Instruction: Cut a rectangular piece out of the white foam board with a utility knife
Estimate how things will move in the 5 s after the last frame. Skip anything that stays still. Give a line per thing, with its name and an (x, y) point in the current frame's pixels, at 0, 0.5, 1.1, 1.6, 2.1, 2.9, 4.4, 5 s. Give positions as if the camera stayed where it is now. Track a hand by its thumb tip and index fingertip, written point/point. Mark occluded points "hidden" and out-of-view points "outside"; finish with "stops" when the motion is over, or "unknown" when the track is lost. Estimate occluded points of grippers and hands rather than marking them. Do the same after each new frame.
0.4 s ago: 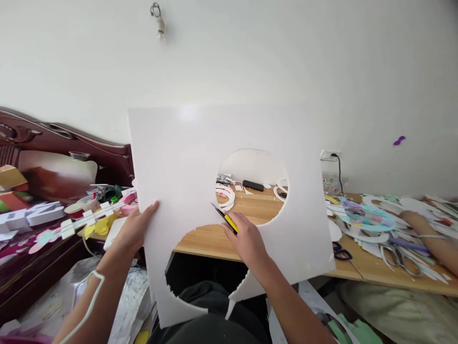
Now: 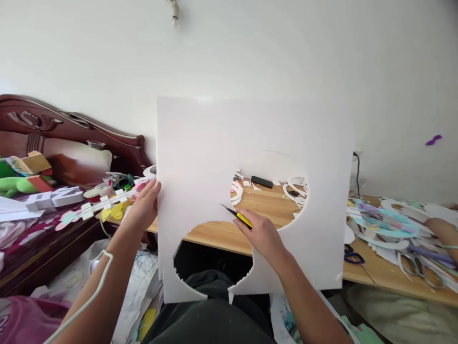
yellow and black utility knife: (240, 218) (241, 220) (175, 245) (176, 238) (171, 242) (175, 243) (176, 248) (181, 242)
left hand: (162, 183)/(167, 178) (172, 184)/(178, 184) (172, 185)/(177, 186) (181, 204)/(188, 198) (182, 204)/(188, 200) (183, 208)/(190, 202) (184, 211)/(189, 207) (184, 210)/(189, 207)
right hand: (236, 220)/(234, 213) (236, 219)/(236, 211) (173, 252)/(190, 245) (172, 245)/(189, 240) (170, 246)/(186, 245) (175, 246)/(190, 246) (178, 248)/(191, 248) (182, 247)/(196, 244)

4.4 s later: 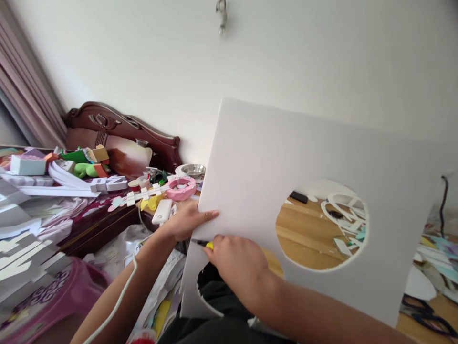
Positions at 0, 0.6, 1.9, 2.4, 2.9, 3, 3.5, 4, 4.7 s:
white foam board with round cutouts: (279, 201) (281, 195) (287, 199) (284, 194) (253, 177) (250, 179) (249, 178) (252, 178) (245, 168)
yellow and black utility knife: (208, 246) (212, 241) (226, 243) (239, 243) (280, 251) (281, 257) (287, 240) (277, 237) (277, 248)
left hand: (219, 210)/(223, 207) (220, 210)/(222, 208) (221, 210)/(226, 206) (221, 209)/(225, 206) (197, 194)/(198, 191) (197, 196)/(197, 191) (190, 194)/(191, 193) (187, 192)/(191, 191) (188, 202)/(186, 196)
right hand: (210, 246)/(222, 249) (214, 246)/(227, 246) (228, 247)/(240, 248) (239, 248)/(251, 250) (279, 257)/(294, 260) (277, 260)/(292, 264) (287, 244)/(290, 242) (275, 240)/(276, 235) (270, 250)/(260, 248)

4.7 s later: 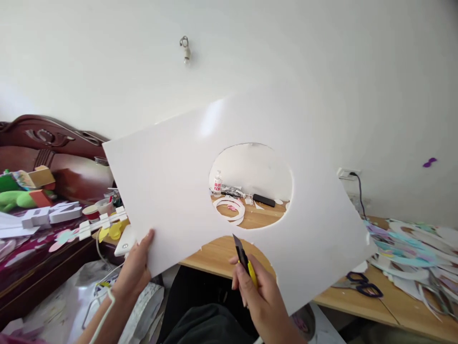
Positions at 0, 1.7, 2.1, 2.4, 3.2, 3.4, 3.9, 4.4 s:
white foam board with round cutouts: (215, 186) (214, 192) (236, 197) (233, 197) (226, 201) (219, 204) (217, 197) (217, 200)
yellow and black utility knife: (245, 263) (242, 245) (221, 228) (217, 228) (261, 129) (249, 115) (232, 123) (232, 122)
left hand: (156, 229)/(155, 222) (159, 242)/(158, 233) (151, 213)/(120, 197) (157, 123)/(167, 105) (207, 84)/(199, 112) (211, 91)/(200, 112) (208, 96)/(200, 113) (211, 102)/(203, 114)
right hand: (238, 266)/(231, 266) (235, 248)/(229, 237) (218, 227)/(216, 233) (215, 228)/(212, 231) (258, 135)/(260, 132) (250, 118)/(244, 109) (232, 122)/(226, 124) (234, 127)/(226, 128)

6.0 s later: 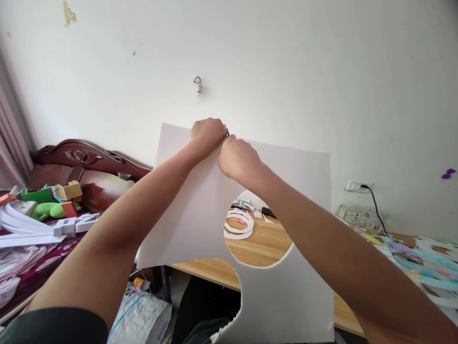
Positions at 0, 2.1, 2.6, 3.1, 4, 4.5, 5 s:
yellow and black utility knife: (228, 140) (221, 180) (221, 191) (220, 202) (218, 226) (215, 236) (215, 242)
left hand: (223, 129)/(218, 141) (220, 134)/(215, 141) (219, 134)/(215, 141) (222, 133)/(217, 141) (223, 135)/(219, 142) stops
right hand: (226, 157)/(225, 147) (222, 208)/(225, 181) (221, 220)/(224, 193) (221, 232)/(223, 204) (225, 261)/(218, 229) (219, 274)/(217, 241) (218, 281)/(214, 247)

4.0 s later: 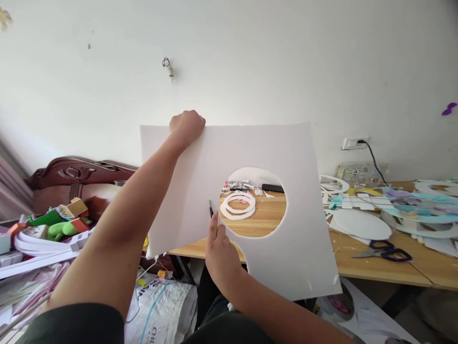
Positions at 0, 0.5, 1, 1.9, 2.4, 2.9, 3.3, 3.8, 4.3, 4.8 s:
white foam board with round cutouts: (222, 191) (223, 191) (223, 191) (207, 188) (206, 181) (195, 175) (187, 172) (228, 174) (251, 134) (253, 128)
yellow and black utility knife: (212, 213) (212, 223) (213, 228) hidden hidden (217, 222) (218, 221) (274, 187) (270, 180) (265, 183)
left hand: (199, 119)/(197, 128) (201, 121)/(199, 129) (200, 123)/(199, 128) (173, 105)/(166, 117) (146, 84)/(150, 116) (109, 40)/(169, 71) (89, 55)/(138, 94) (164, 162)/(170, 156) (187, 177)/(190, 165) (184, 171)/(185, 155)
right hand: (223, 244)/(213, 216) (222, 256)/(215, 227) (222, 262)/(214, 233) unknown

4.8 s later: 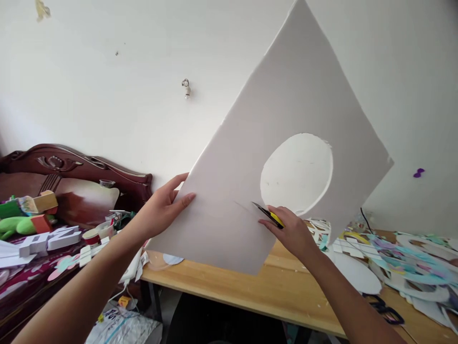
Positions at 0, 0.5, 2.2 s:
white foam board with round cutouts: (268, 162) (249, 178) (230, 201)
yellow and black utility knife: (270, 216) (262, 223) (263, 234)
left hand: (196, 194)/(196, 175) (187, 208)/(186, 192) (189, 236)/(188, 234)
right hand: (263, 221)/(265, 208) (258, 226)/(258, 213) (261, 242)/(254, 225)

